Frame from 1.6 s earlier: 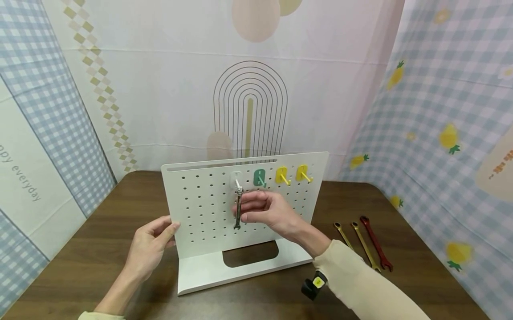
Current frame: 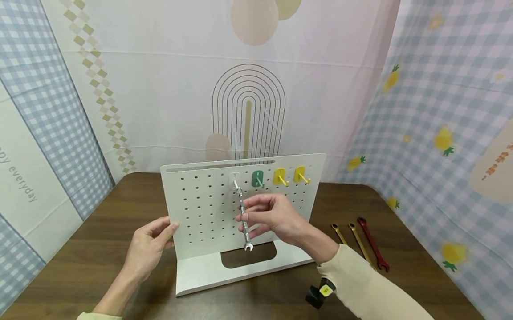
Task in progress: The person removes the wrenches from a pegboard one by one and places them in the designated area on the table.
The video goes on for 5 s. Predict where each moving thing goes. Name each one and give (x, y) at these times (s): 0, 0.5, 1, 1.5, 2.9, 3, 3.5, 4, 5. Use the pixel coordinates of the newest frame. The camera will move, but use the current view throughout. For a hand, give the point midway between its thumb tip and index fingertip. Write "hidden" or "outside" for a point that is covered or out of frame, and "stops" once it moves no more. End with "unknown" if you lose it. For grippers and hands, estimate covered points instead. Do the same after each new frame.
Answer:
small silver wrench: (244, 220) (245, 218) (256, 222) (271, 227) (316, 230) (317, 231) (320, 233) (326, 234) (333, 240)
right hand: (243, 214) (244, 211) (254, 214) (270, 220) (313, 223) (314, 223) (318, 225) (322, 227) (330, 232)

